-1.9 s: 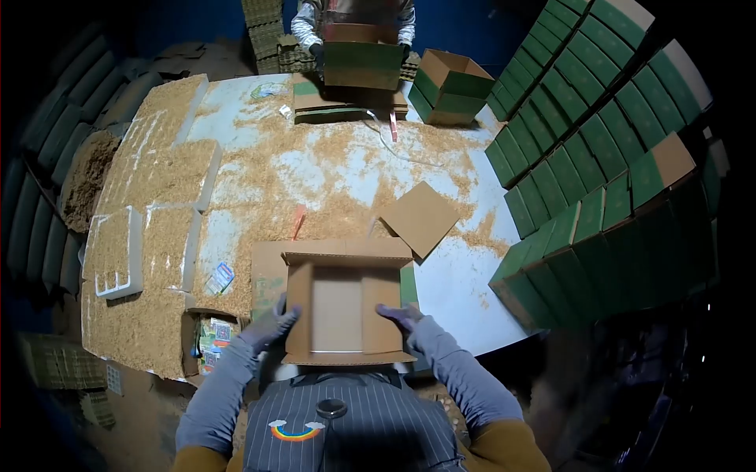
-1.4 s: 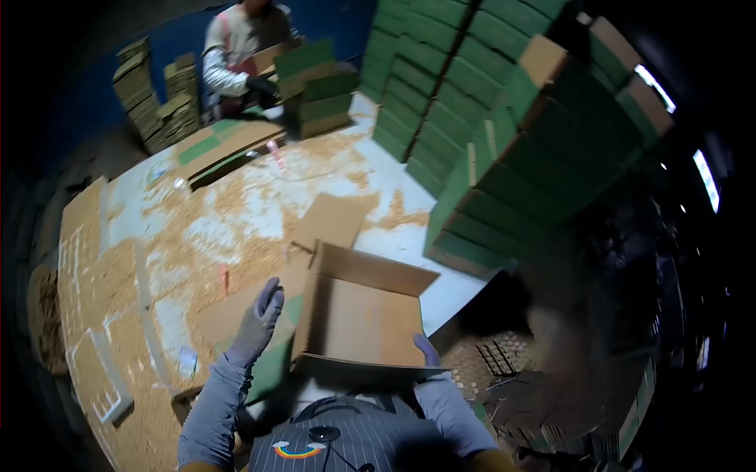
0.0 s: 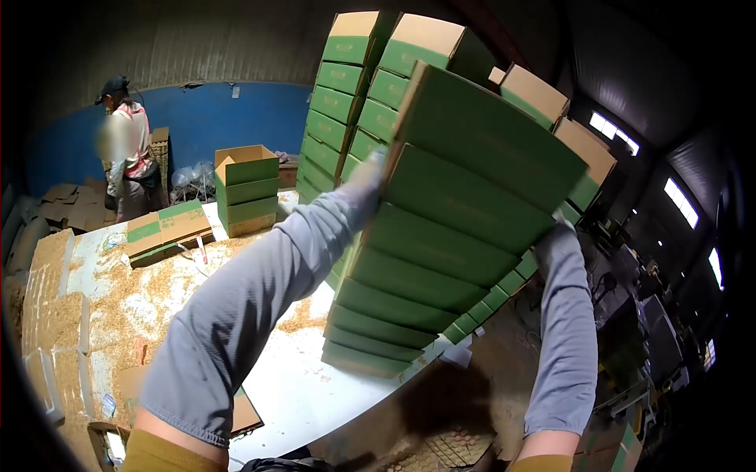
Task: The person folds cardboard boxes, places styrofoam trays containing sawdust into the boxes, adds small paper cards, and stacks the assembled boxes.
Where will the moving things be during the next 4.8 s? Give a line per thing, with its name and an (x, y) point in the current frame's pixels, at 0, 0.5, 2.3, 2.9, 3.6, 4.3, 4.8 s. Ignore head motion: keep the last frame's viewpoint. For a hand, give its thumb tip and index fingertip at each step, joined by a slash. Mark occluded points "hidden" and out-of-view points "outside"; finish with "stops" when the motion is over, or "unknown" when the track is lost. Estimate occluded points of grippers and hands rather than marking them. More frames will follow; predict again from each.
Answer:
green cardboard box: (490, 142) (474, 125) stops
green cardboard box: (236, 413) (172, 392) hidden (171, 387) (157, 395) (176, 405) (175, 402)
left hand: (385, 149)/(399, 162) (190, 376)/(175, 353) unknown
right hand: (550, 224)/(545, 223) (404, 362)/(402, 363) unknown

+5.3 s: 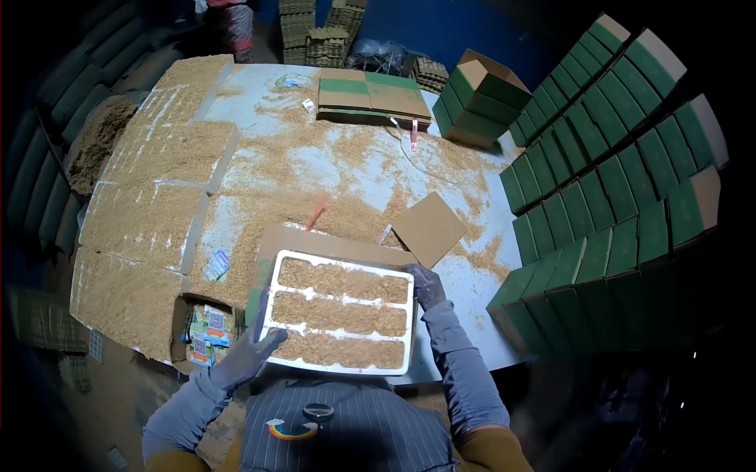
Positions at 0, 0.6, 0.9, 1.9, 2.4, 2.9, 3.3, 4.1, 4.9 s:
green cardboard box: (348, 319) (346, 311) (346, 311) (346, 311) (341, 316) (628, 425) hidden (718, 209) (718, 209)
green cardboard box: (278, 245) (278, 245) (278, 245) (278, 245) (278, 245) (278, 245) (278, 245) (342, 307) (360, 322)
cardboard sheet: (429, 229) (436, 232) (468, 249) (348, 321) (341, 323) hidden hidden hidden hidden
left hand: (290, 334)/(272, 296) (225, 266)/(217, 257) (217, 264)/(211, 262) (299, 285)/(302, 270) (310, 313)/(286, 313) (654, 233)/(652, 199) (712, 234)/(706, 235) (315, 360)/(295, 316) (313, 257)/(304, 218)
right hand: (410, 270)/(405, 268) (441, 251)/(453, 249) (483, 269)/(486, 266) (423, 326)/(426, 308) (383, 334)/(400, 315) (601, 443)/(604, 432) unknown

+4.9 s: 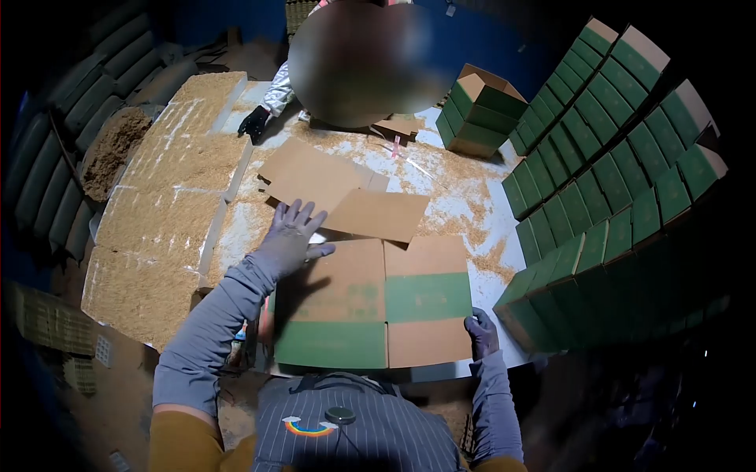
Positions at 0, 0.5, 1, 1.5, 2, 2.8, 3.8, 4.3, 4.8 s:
green cardboard box: (372, 303) (379, 302) (350, 327) (358, 321) (384, 302) (358, 308) (376, 306) (357, 324) (356, 308)
styrofoam tray of sawdust: (159, 301) (159, 301) (159, 301) (159, 301) (159, 301) (159, 301) (257, 238) (351, 315) (345, 311)
cardboard sheet: (376, 215) (376, 215) (376, 215) (376, 215) (376, 215) (376, 215) (376, 215) (376, 215) (379, 235)
left hand: (328, 250)/(320, 216) (311, 287)/(306, 277) (313, 344)/(307, 319) (330, 334)/(354, 309) (346, 303)/(349, 261) (162, 327)/(143, 327) (190, 277)/(194, 254) (309, 299)/(293, 274) (290, 304)/(287, 286)
right hand: (465, 315)/(462, 309) (422, 299)/(428, 276) (425, 313)/(427, 302) (364, 353)/(372, 344) (422, 323)/(429, 293) (436, 271)/(430, 269) (428, 262)/(422, 262) (415, 276)/(407, 279) (407, 251)/(420, 229)

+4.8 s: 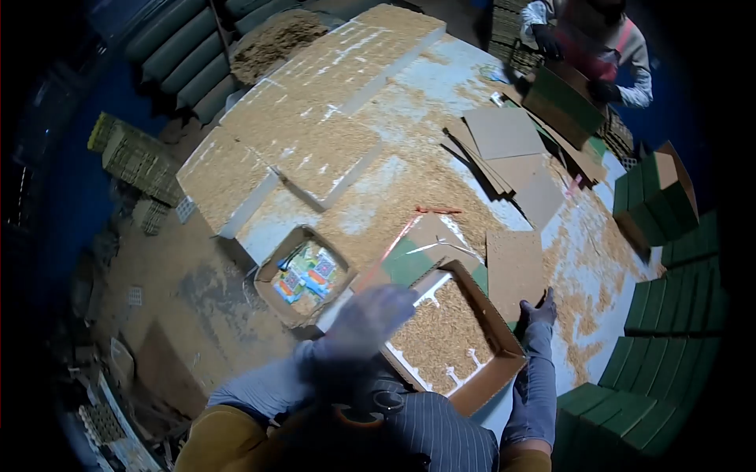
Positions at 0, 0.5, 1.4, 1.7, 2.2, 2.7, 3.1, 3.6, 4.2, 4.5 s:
green cardboard box: (449, 336) (449, 336) (449, 336) (449, 336) (441, 337) outside hidden hidden hidden hidden
cardboard sheet: (515, 274) (564, 329) (446, 352) (459, 361) (438, 340) hidden hidden hidden hidden hidden
stack of green boxes: (620, 425) (620, 425) (620, 425) (620, 425) (620, 425) (620, 425) (620, 425) hidden (670, 390) (672, 408)
left hand: (395, 314)/(403, 296) (308, 268)/(301, 255) (428, 324)/(427, 317) (430, 327)/(444, 318) (418, 321)/(415, 297) unknown
right hand: (526, 302)/(551, 289) (566, 372)/(568, 368) (429, 389)/(428, 388) (496, 397)/(505, 388) (465, 370)/(486, 357) outside unknown

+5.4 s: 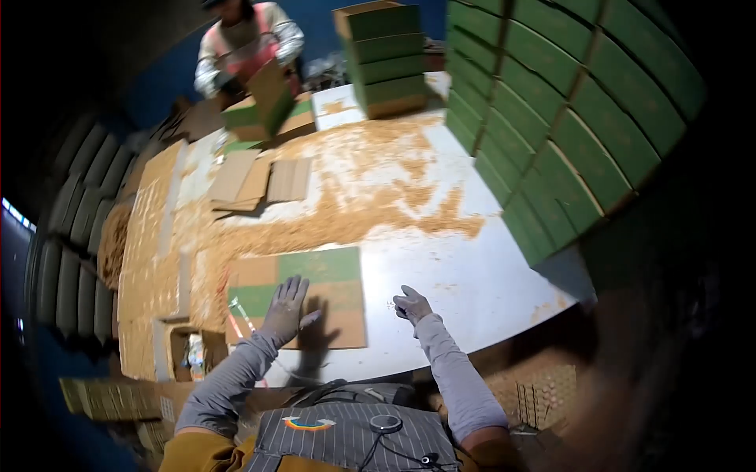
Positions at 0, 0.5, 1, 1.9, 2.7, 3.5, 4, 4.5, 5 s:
green cardboard box: (301, 297) (230, 312) (249, 313) (177, 316) (226, 312) (269, 314) (266, 323) (283, 318) (274, 330)
styrofoam tray of sawdust: (169, 287) (169, 287) (169, 287) (169, 287) (169, 287) (179, 281) (165, 277) (222, 246) (233, 300)
left hand: (319, 315)/(305, 282) (224, 353)/(217, 333) (168, 370)/(165, 349) (174, 318)/(172, 291) (206, 353)/(205, 321) (175, 299)/(183, 305) (150, 285)/(139, 303) (164, 274)/(169, 262) (168, 297)/(169, 271)
right hand: (393, 298)/(401, 288) (307, 328)/(320, 311) (321, 296)/(333, 281) (203, 334)/(221, 332) (264, 302)/(280, 273) (295, 276)/(298, 269) (290, 289)/(294, 280) (296, 243)/(298, 246) (285, 261)/(284, 266)

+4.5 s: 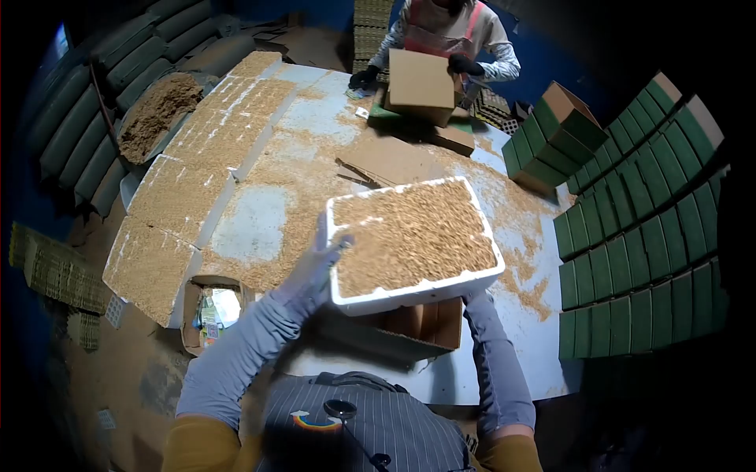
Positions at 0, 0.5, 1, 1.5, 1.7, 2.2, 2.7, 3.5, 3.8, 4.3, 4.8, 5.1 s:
green cardboard box: (396, 328) (388, 340) (380, 335) (374, 327) (374, 327) (374, 327) (374, 327) (370, 317) (399, 319) (523, 355) stops
green cardboard box: (351, 266) (351, 266) (351, 266) (351, 266) (351, 266) (351, 266) (351, 266) (351, 266) (351, 266) (366, 299) (388, 304) (388, 338)
styrofoam tray of sawdust: (411, 242) (397, 307) (384, 312) (369, 331) (369, 331) (369, 331) (369, 331) hidden hidden hidden hidden hidden
cardboard sheet: (396, 163) (396, 163) (396, 163) (391, 152) (383, 155) (465, 221) (377, 284) (384, 327) (405, 322) hidden hidden hidden
left hand: (337, 242)/(332, 221) (363, 292)/(352, 245) (358, 284)/(338, 247) (338, 303)/(335, 277) (302, 311)/(296, 290) (219, 307)/(206, 306) (328, 327)/(327, 315) (339, 306)/(317, 283) (357, 315)/(339, 295) (332, 344)/(333, 317) (346, 268)/(344, 243) (373, 337)/(393, 315)
right hand: (461, 272)/(454, 273) (457, 289)/(447, 289) (456, 284)/(444, 284) (416, 200)/(416, 181) (414, 189)/(408, 175) (505, 278)/(506, 265) (446, 342)/(440, 327) (401, 325)/(399, 322) (438, 333)/(431, 325) (543, 387)/(547, 384) (432, 341)/(433, 328) (390, 368)/(397, 359)

